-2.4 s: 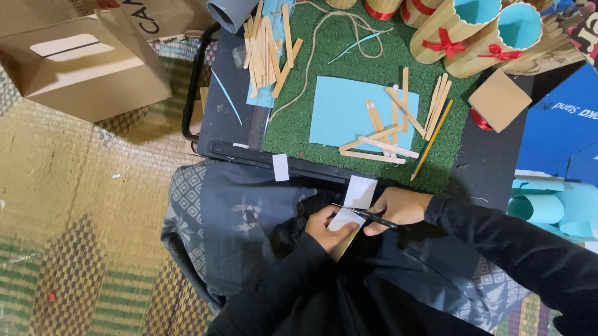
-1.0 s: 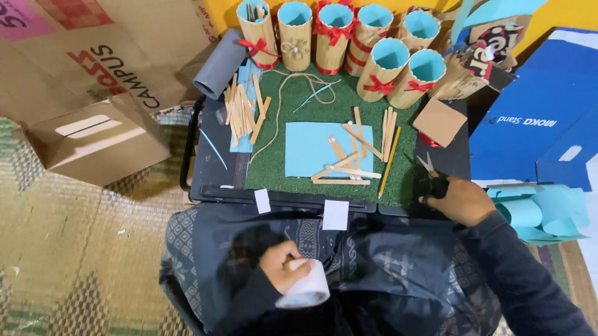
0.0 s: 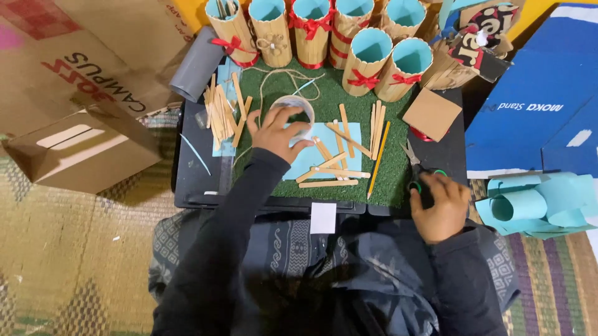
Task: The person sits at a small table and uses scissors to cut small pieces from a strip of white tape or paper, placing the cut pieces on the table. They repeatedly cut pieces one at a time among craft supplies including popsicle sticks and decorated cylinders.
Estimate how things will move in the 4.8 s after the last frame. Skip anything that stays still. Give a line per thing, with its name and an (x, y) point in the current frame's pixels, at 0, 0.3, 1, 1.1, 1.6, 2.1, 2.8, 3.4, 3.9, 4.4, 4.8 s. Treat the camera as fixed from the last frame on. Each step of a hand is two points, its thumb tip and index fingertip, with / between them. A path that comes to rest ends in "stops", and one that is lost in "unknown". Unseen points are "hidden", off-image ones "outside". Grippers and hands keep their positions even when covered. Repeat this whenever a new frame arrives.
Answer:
black-handled scissors: (417, 171) (419, 174) (407, 226) (380, 240) (335, 272) (332, 267) (334, 264) (334, 267) (335, 268) (347, 286) (342, 264)
left hand: (312, 140)/(306, 127) (294, 216)/(295, 213) (315, 223)/(311, 221) (314, 219)/(311, 219) (327, 237)/(327, 235) stops
right hand: (415, 190)/(423, 175) (412, 192)/(430, 180) (401, 227)/(399, 219) (373, 246)/(376, 240) (328, 288)/(329, 273) (325, 283)/(328, 263) (325, 280)/(327, 261) (325, 284)/(328, 265) (327, 286)/(330, 269) (342, 302)/(338, 288) (338, 279)/(332, 270)

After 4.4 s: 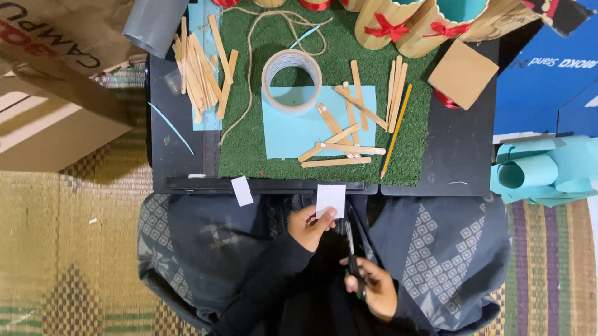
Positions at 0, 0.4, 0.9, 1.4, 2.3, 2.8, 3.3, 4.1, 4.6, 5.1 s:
black-handled scissors: (353, 261) (349, 241) (346, 237) (343, 236) (389, 243) (380, 221) (368, 218) (382, 227) (366, 234) (368, 240)
left hand: (332, 214)/(334, 215) (334, 215)/(336, 214) (335, 216)/(338, 217) (335, 215)/(337, 220) (332, 217)/(332, 217) (343, 217)/(338, 219) (345, 215)/(339, 218) (351, 242)/(348, 238) (343, 244)/(347, 241) (344, 237)/(346, 237)
right hand: (348, 279)/(344, 263) (346, 259)/(338, 247) (340, 249)/(334, 237) (336, 251)/(335, 235) (390, 265)/(377, 240) (389, 245)/(376, 225) (378, 240)/(368, 225) (398, 265)/(377, 233) (356, 245)/(356, 224) (354, 241)/(359, 226)

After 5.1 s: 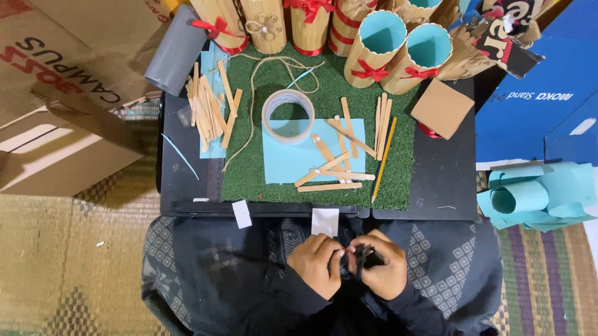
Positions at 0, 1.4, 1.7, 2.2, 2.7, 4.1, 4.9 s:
black-handled scissors: (360, 257) (384, 247) (384, 246) (383, 245) (389, 220) (383, 243) (367, 235)
wooden popsicle stick: (330, 187) (331, 183) (308, 166) (311, 173) (330, 196) (316, 172) (315, 173)
left hand: (337, 253)/(339, 253) (310, 187)/(312, 178) (301, 181)/(302, 173) (308, 190)/(308, 184) (342, 216)/(339, 210) (311, 188)/(302, 187) (343, 232)/(340, 235)
right hand: (347, 257)/(351, 243) (362, 255)/(369, 238) (363, 256)/(370, 238) (361, 253)/(368, 237) (358, 228)/(371, 214) (381, 275)/(383, 242) (372, 256)/(368, 240)

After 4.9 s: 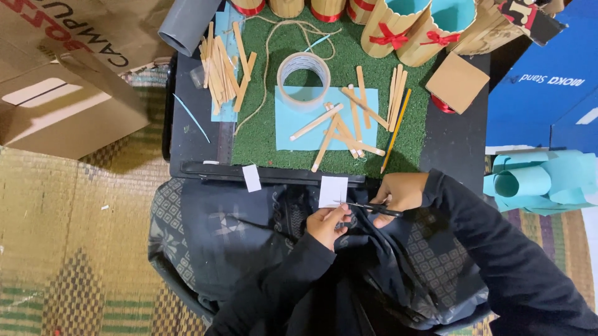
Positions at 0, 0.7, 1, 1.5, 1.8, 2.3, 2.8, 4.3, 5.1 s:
black-handled scissors: (372, 208) (373, 205) (375, 212) (373, 212) (354, 215) (354, 203) (366, 121) (402, 116) (398, 129)
wooden popsicle stick: (325, 144) (325, 144) (325, 144) (325, 144) (325, 144) (325, 144) (328, 135) (314, 132) (315, 131)
wooden popsicle stick: (355, 116) (355, 116) (355, 116) (355, 116) (355, 116) (355, 116) (355, 116) (355, 116) (371, 141)
left hand: (347, 207)/(344, 210) (348, 207)/(345, 210) (351, 214)/(348, 215) (347, 229)/(350, 227) (336, 219)/(339, 212) (331, 208)/(336, 204) (327, 154)/(322, 141) (309, 138)/(305, 135) (333, 157)/(333, 147)
right hand: (376, 227)/(371, 214) (381, 226)/(372, 210) (377, 233)/(377, 221) (361, 228)/(361, 213) (350, 223)/(348, 210) (345, 211)/(349, 197) (349, 123)/(358, 109) (400, 131)/(413, 114) (368, 139)/(385, 126)

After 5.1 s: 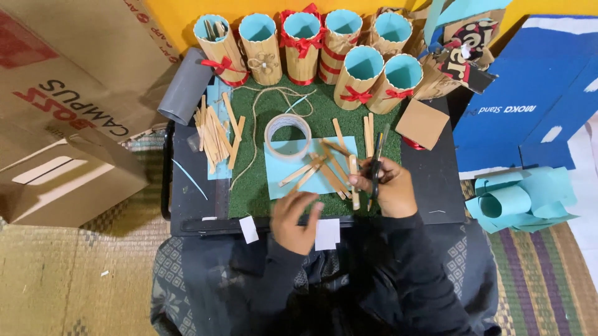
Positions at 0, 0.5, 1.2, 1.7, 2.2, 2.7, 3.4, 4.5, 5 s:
black-handled scissors: (376, 170) (404, 152) (405, 163) (392, 169) (357, 163) (365, 184) (378, 251) (361, 236) (363, 237)
wooden popsicle stick: (354, 182) (308, 168) (304, 174) stops
wooden popsicle stick: (340, 150) (340, 150) (349, 153) (347, 154) (338, 160) (331, 160) stops
left hand: (320, 202)/(318, 193) (300, 188)/(301, 181) (298, 199)/(297, 191) (299, 207)/(304, 204) (293, 219)/(293, 210) (288, 219)/(294, 215) (342, 242)/(339, 247) stops
right hand: (351, 182)/(364, 167) (382, 160)/(398, 152) (375, 171)/(391, 162) (380, 167)/(398, 163) (366, 175)/(367, 158) (370, 195)/(366, 177) (376, 274)/(371, 250) (367, 256)/(367, 245) (367, 256)/(366, 243)

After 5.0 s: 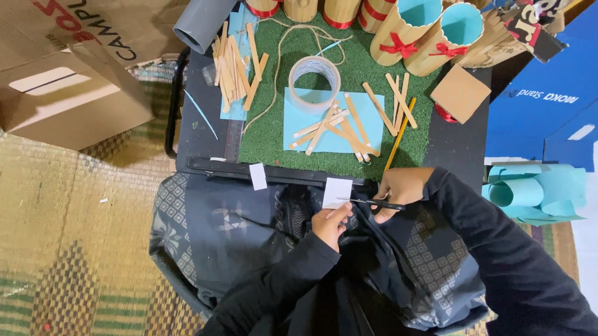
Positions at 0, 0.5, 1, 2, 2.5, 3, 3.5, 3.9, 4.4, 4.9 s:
black-handled scissors: (376, 203) (377, 200) (384, 207) (382, 207) (374, 216) (399, 157) (379, 141) (372, 146) (395, 134) (386, 201)
left hand: (350, 205)/(347, 213) (351, 204)/(345, 209) (348, 207)/(344, 211) (363, 222)/(359, 221) (358, 226)/(358, 221) (343, 218)/(349, 215) (336, 217)/(341, 214) (334, 216)/(339, 213) (346, 217)/(330, 213) (351, 200)/(347, 201)
right hand: (378, 221)/(377, 210) (382, 221)/(378, 208) (393, 228)/(406, 218) (363, 218)/(368, 202) (370, 226)/(371, 210) (387, 162)/(390, 150) (377, 152)/(379, 135) (389, 152)/(374, 140) (382, 160)/(396, 136) (393, 221)/(390, 209)

